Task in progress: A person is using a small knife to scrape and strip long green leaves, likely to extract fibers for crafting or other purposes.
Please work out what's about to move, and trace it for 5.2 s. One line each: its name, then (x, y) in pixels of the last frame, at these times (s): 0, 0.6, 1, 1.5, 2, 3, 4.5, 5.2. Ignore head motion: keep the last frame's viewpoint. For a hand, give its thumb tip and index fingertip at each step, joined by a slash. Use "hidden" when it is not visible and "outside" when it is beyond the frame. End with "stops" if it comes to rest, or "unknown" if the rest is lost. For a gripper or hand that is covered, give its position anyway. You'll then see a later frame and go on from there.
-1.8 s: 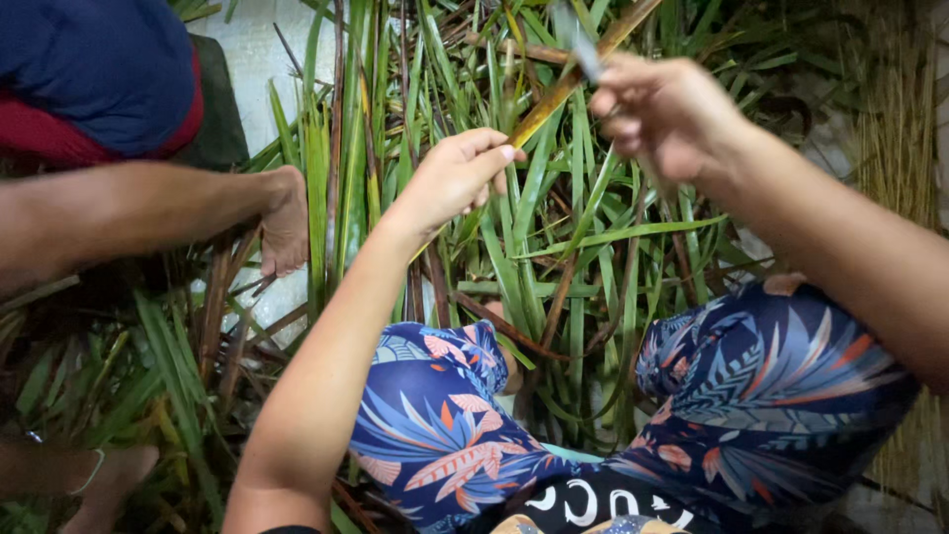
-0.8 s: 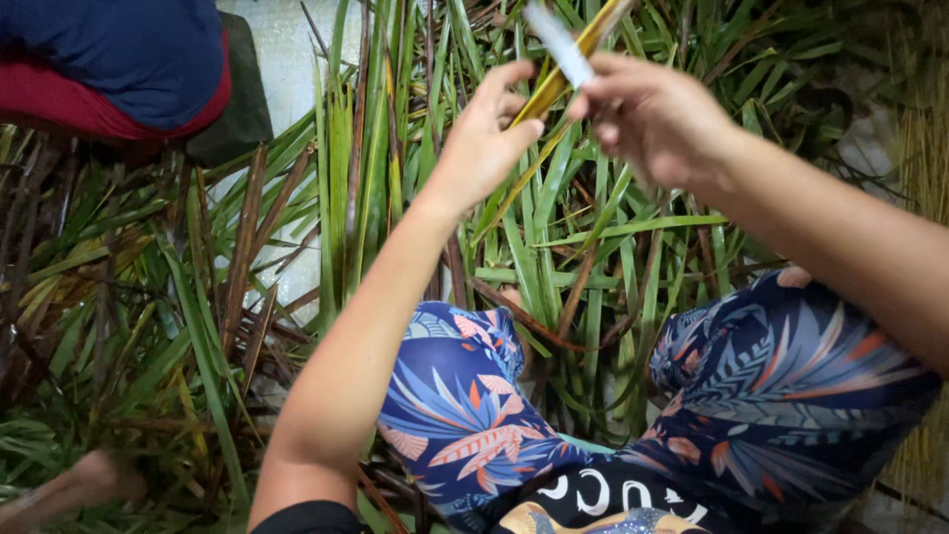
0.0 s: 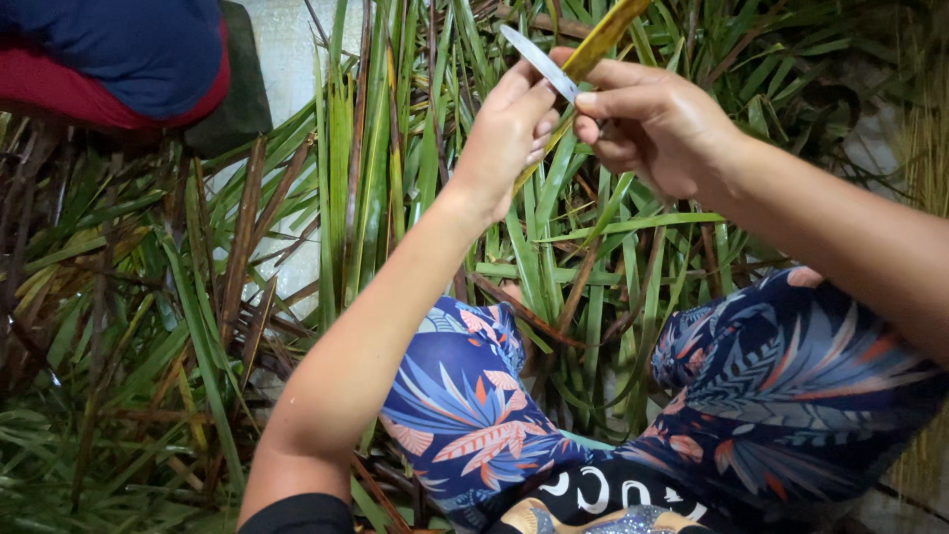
small knife: (574, 93) (585, 84) (609, 60) (700, 123) (596, 75) (609, 56) (713, 82) (643, 46)
yellow-brown palm leaf: (587, 53) (585, 54) (565, 48) (590, 65) (564, 70) (552, 66) (563, 88) (547, 77)
left hand: (557, 79)/(576, 60) (560, 83)/(558, 109) (550, 88)/(556, 112) (549, 106)/(541, 142) (553, 103)/(559, 75) (552, 90)/(553, 100) (541, 111)/(550, 109) (549, 118)/(541, 125)
right hand: (584, 107)/(547, 60) (599, 95)/(558, 53) (623, 91)/(580, 52) (665, 26)/(704, 35) (605, 93)/(561, 48) (613, 70)/(587, 26) (693, 3)/(716, 12) (640, 48)/(611, 3)

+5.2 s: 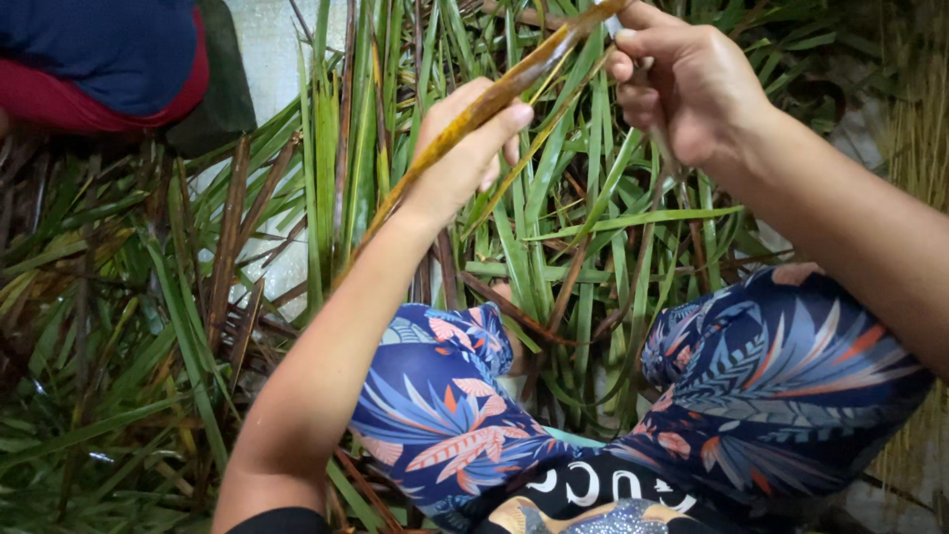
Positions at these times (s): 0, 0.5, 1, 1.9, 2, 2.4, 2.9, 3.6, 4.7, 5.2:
small knife: (623, 42) (581, 72) (639, 20) (605, 51) (617, 42) (678, 65) (622, 45) (591, 70) (594, 57) (579, 78)
yellow-brown palm leaf: (526, 74) (542, 66) (552, 66) (553, 67) (556, 60) (566, 77) (541, 76) (536, 84) (560, 76) (545, 74)
left hand: (529, 116)/(522, 123) (539, 107)/(535, 113) (541, 129)/(535, 134) (555, 96)/(563, 102) (551, 100)/(560, 99) (538, 126)/(542, 142) (513, 109)/(522, 104) (532, 99)/(544, 86) (545, 96)/(557, 98) (542, 98)/(549, 103)
right hand: (620, 44)/outside (586, 86)/(560, 44) (636, 28)/outside (610, 68)/(600, 28) (623, 54)/(604, 20) (659, 25)/(678, 22) (621, 65)/(610, 22) (603, 87)/(559, 37) (605, 77)/(563, 23) (590, 95)/(551, 32)

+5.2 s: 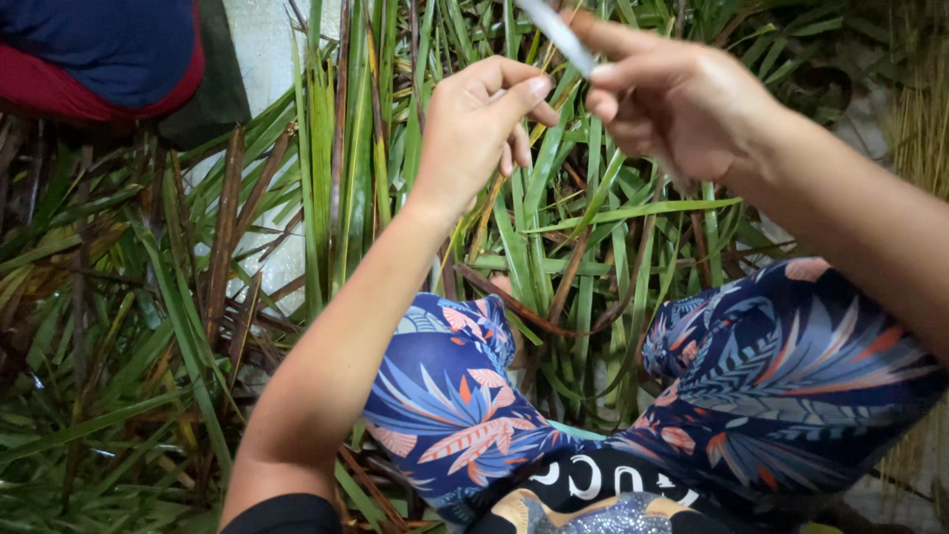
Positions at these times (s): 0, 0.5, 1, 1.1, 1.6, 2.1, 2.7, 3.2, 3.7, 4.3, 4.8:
small knife: (584, 64) (598, 46) (634, 20) (705, 115) (710, 102) (607, 41) (622, 31) (720, 88) (805, 64) (738, 59) (579, 73)
yellow-brown palm leaf: (549, 59) (546, 55) (561, 48) (565, 63) (574, 80) (568, 67) (569, 58) (570, 74) (528, 96) (530, 111) (439, 55)
left hand: (545, 85)/(553, 90) (533, 83)/(544, 90) (534, 93)/(549, 101) (537, 102)/(551, 109) (533, 118)/(547, 127) (551, 91)/(566, 83) (540, 92)/(551, 79) (523, 119)/(541, 111) (477, 133)/(494, 129) (528, 154)/(512, 177) (497, 47)/(517, 37)
right hand: (595, 81)/(555, 15) (612, 66)/(558, 24) (632, 28)/(671, 36) (679, 2)/(704, 11) (675, 6)/(702, 16) (613, 55)/(577, 6) (629, 44)/(602, 19) (703, 3)/(717, 10) outside outside (592, 72)/(556, 81)

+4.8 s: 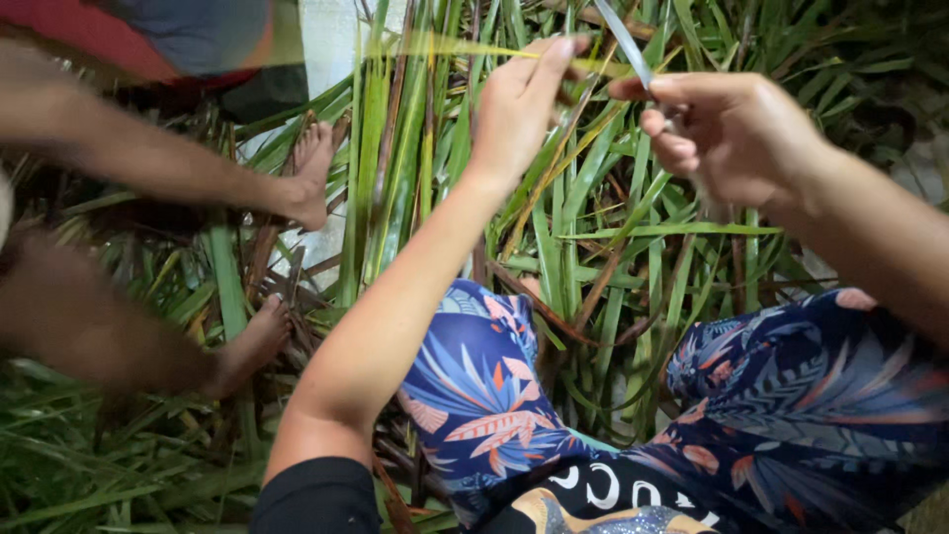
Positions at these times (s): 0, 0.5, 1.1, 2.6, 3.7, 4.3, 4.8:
small knife: (647, 80) (763, 93) (656, 63) (731, 29) (625, 117) hidden hidden
yellow-brown palm leaf: (512, 52) (508, 75) (642, 77) (599, 86) (571, 136) hidden hidden
green palm leaf: hidden hidden hidden hidden hidden (428, 168) (428, 212)
left hand: (568, 50)/(586, 43) (565, 53)/(600, 35) (610, 95)/(614, 106) (574, 112)/(582, 128) (559, 136)/(562, 155) (399, 225)/(398, 226) (421, 289)/(416, 292)
right hand: (661, 80)/(622, 86) (780, 8)/(780, 13) (661, 70)/(633, 65) (738, 29)/(739, 28) (615, 141)/(609, 112) unknown

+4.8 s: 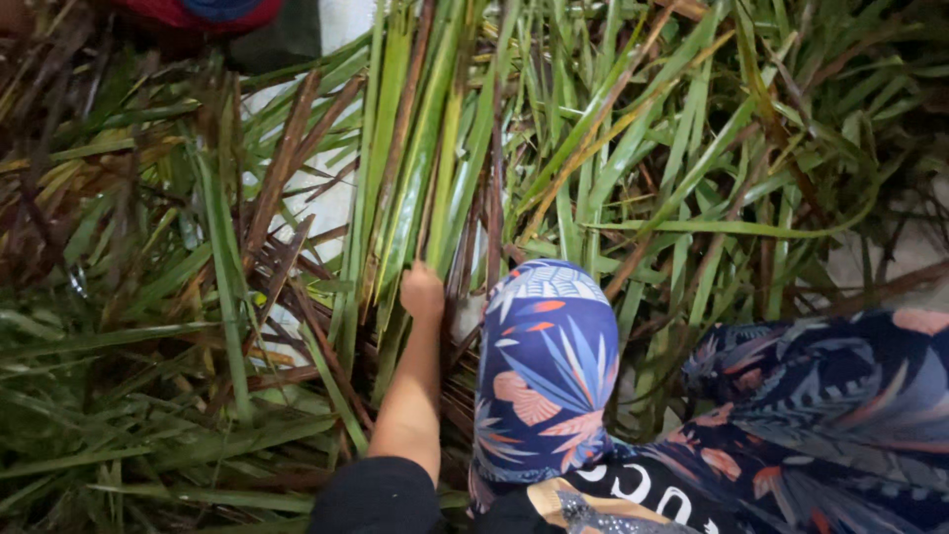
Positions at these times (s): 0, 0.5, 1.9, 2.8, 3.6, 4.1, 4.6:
small knife: hidden hidden hidden (689, 28) (678, 78) outside outside
green palm leaf: (443, 185) (465, 100) (727, 47) outside (662, 28) (667, 43) (654, 55)
left hand: (429, 265)/(423, 266) (466, 166)/(446, 146) (673, 84)/(666, 99) (665, 29)/(665, 31) (650, 63)/(677, 52) (654, 83)/(671, 102) (642, 98)/(640, 96)

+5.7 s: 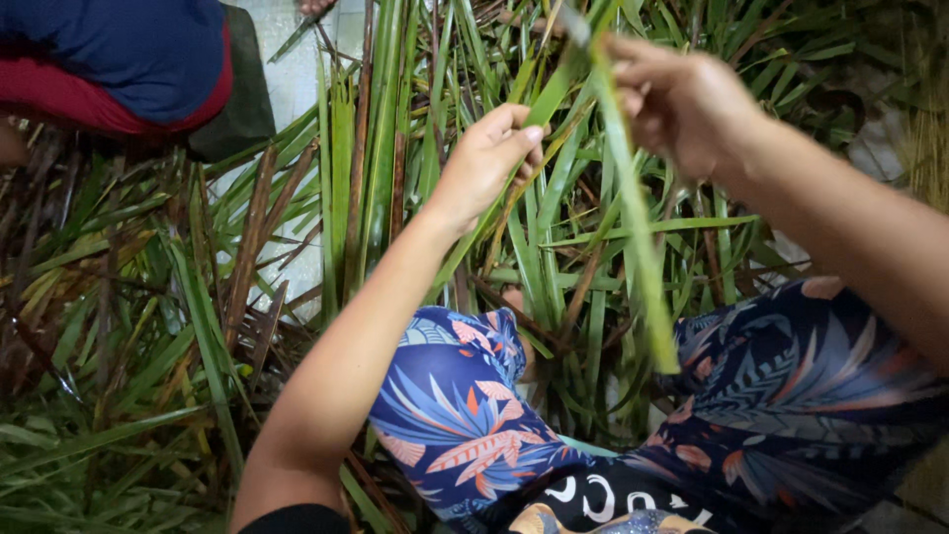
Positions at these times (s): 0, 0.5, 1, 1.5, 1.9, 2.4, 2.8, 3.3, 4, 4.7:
small knife: (584, 36) (559, 102) (579, 65) (600, 17) (586, 35) (585, 22) (583, 10) outside outside (573, 64)
green palm leaf: (550, 98) (562, 74) (569, 65) (575, 73) (576, 67) (589, 17) (597, 4) (583, 55) (558, 90) (544, 51)
left hand: (540, 137)/(548, 136) (548, 121)/(557, 120) (556, 120)/(560, 128) (567, 109)/(574, 117) (560, 98)/(570, 102) (568, 81)/(582, 83) (575, 74)/(586, 82) (569, 89)/(577, 90) (540, 115)/(544, 112) (529, 88)/(530, 92)
right hand: (617, 80)/(598, 43) (588, 127)/(562, 89) (604, 98)/(578, 61) (634, 59)/(610, 29) (627, 65)/(603, 35) (624, 56)/(601, 25) (621, 48)/(601, 22) (652, 26)/outside outside (592, 70)/(570, 67)

